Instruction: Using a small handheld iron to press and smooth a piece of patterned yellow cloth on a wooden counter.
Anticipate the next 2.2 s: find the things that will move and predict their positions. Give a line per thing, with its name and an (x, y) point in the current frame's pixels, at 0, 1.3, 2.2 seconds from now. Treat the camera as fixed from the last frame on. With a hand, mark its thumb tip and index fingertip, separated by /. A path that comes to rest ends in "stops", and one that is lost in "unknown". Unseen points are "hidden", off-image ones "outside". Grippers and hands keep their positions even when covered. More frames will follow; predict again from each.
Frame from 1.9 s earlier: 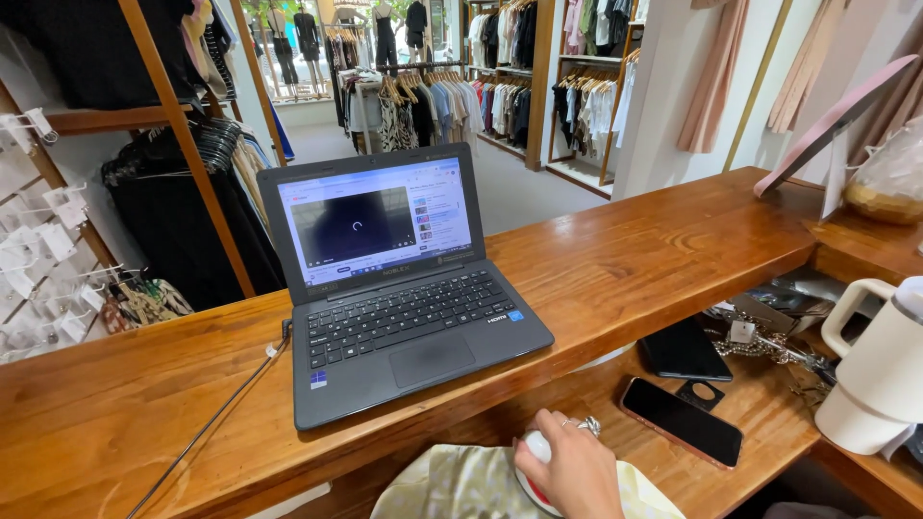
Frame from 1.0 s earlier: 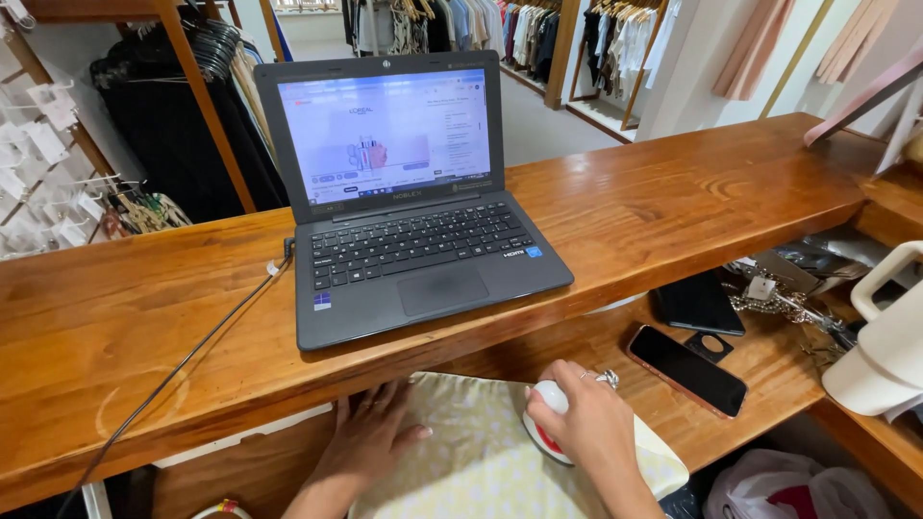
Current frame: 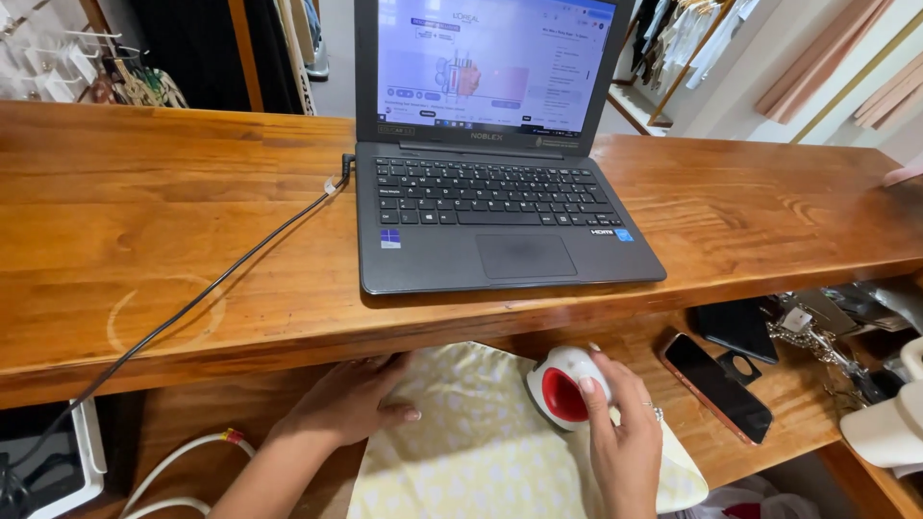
small white and red handheld iron: (567, 386) (521, 361) (504, 364)
left hand: (416, 413)/(415, 345) (410, 435)/(406, 349) (405, 445)/(407, 346)
right hand: (588, 383)/(591, 356) (538, 356)/(546, 337) (516, 360)/(527, 339)

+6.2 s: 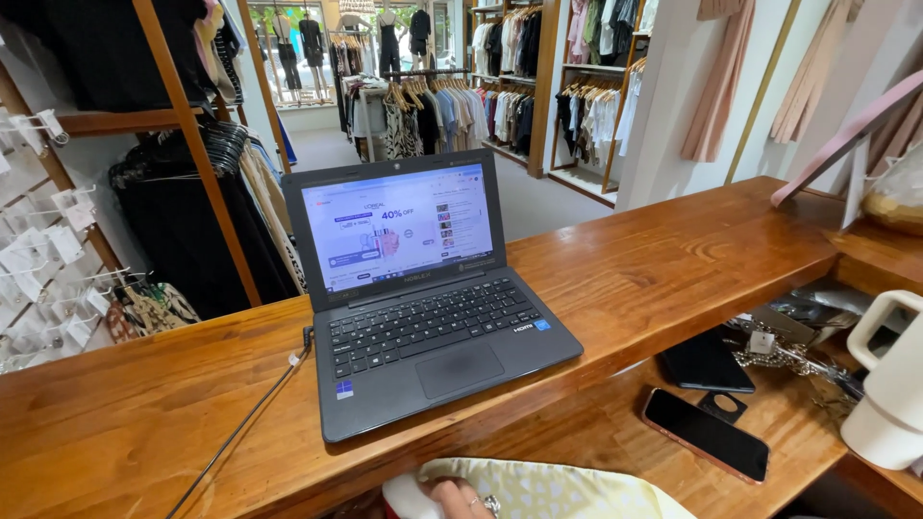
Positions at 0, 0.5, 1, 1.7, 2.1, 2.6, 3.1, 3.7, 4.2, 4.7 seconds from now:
small white and red handheld iron: (410, 499) (410, 512) outside outside outside outside outside outside outside outside
patterned yellow cloth: (555, 495) (555, 495) (555, 495) (555, 495) (555, 495) (555, 495) (555, 495) (555, 495) (555, 495) outside
right hand: (406, 499)/(419, 491) (418, 508)/outside outside/(464, 510) (440, 501)/(456, 471) outside outside/(429, 511) outside outside (486, 512)/(501, 465) outside

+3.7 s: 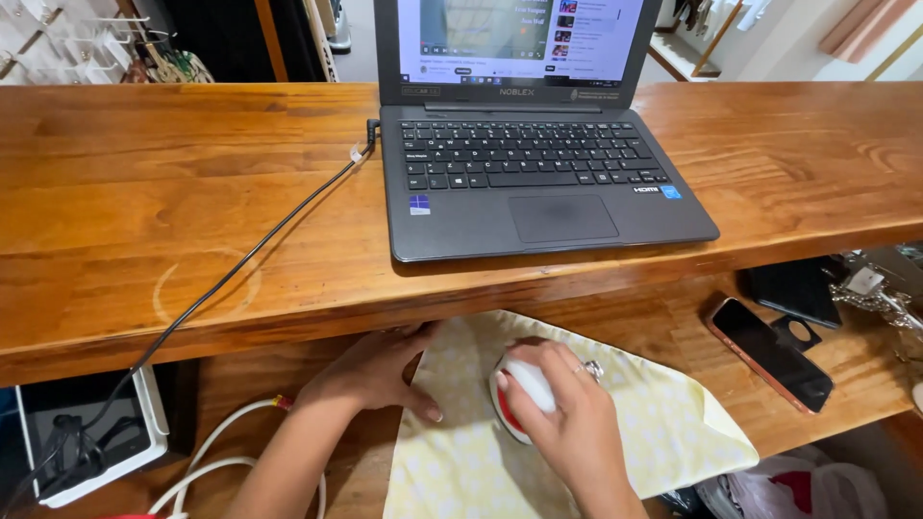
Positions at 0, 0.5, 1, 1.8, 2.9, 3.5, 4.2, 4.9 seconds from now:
small white and red handheld iron: (524, 392) (552, 376) (548, 377) (549, 386) (648, 400) (667, 432) (635, 424) (610, 425)
patterned yellow cloth: (526, 425) (526, 425) (577, 437) (618, 436) (615, 448) (603, 444) stops
left hand: (436, 423)/(445, 319) (436, 421)/(445, 317) (485, 348)/(489, 322) (559, 383)/(547, 338) (661, 393)/(659, 361) (683, 426)/(680, 398) (649, 418)/(648, 388) (626, 423)/(622, 391)
right hand: (508, 381)/(511, 360) (556, 361)/(573, 321) (621, 418)/(609, 384) (672, 402)/(653, 378) stops

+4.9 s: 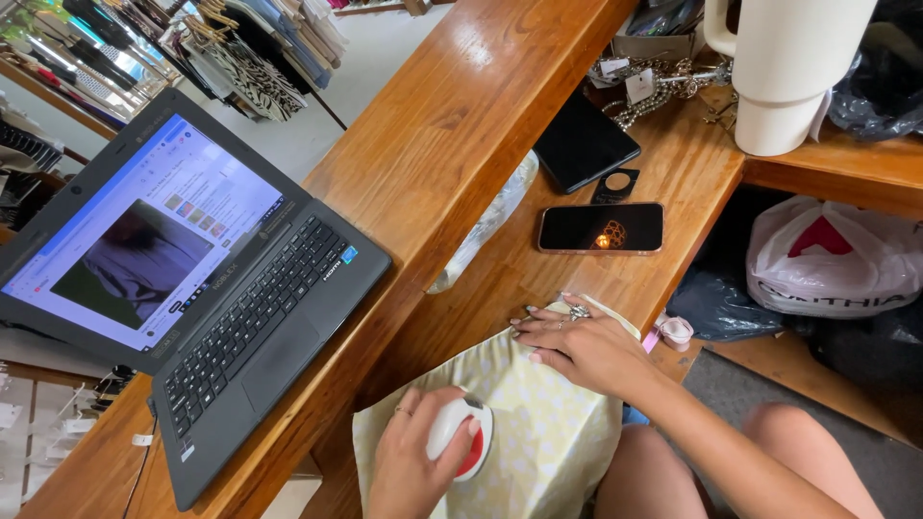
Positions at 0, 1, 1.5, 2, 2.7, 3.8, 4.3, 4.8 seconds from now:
small white and red handheld iron: (459, 437) (438, 456) (496, 456) (465, 434) (456, 479) (407, 489) (405, 503) (425, 483)
left hand: (471, 423)/(461, 396) (449, 442)/(436, 413) (514, 448)/(505, 422) (481, 424)/(472, 400) (472, 472)/(462, 444) (416, 471)/(404, 447) (415, 484)/(404, 460) (435, 469)/(423, 444)

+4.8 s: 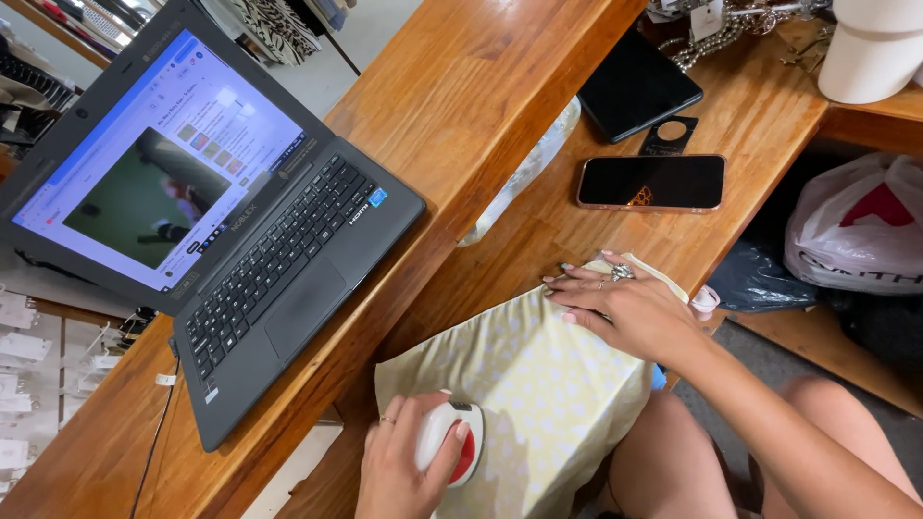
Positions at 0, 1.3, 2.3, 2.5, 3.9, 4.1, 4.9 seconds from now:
small white and red handheld iron: (448, 440) (453, 443) (452, 354) (436, 365) (439, 412) (446, 426) (420, 393)
left hand: (459, 427)/(446, 402) (462, 423)/(444, 401) (454, 333)/(438, 311) (437, 344)/(420, 322) (463, 493)/(414, 463) (450, 514)/(399, 474) outside/(375, 491)
right hand: (568, 314)/(550, 297) (567, 315)/(550, 298) (571, 317)/(553, 299) (571, 317)/(553, 298) (425, 441)/(405, 391) (451, 435)/(412, 398) (403, 394)/(407, 351)

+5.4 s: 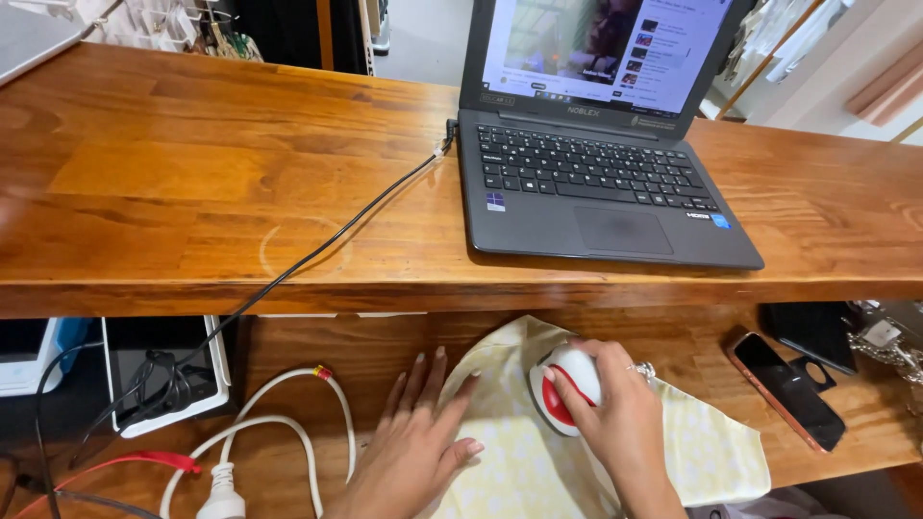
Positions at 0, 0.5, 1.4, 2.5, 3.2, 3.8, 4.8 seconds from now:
small white and red handheld iron: (567, 386) (561, 341) (535, 335) (513, 329) (516, 335) (516, 343) (489, 387)
left hand: (480, 448)/(473, 377) (477, 377)/(475, 314) (469, 370)/(484, 344) (467, 369)/(473, 329) (475, 380)/(471, 329) (481, 432)/(470, 331) (455, 450)/(470, 329)
right hand: (555, 375)/(576, 351) (550, 327)/(583, 319) (528, 320)/(554, 309) (513, 314)/(531, 309) (507, 325)/(532, 318) (501, 342)/(519, 313) (471, 391)/(475, 360)

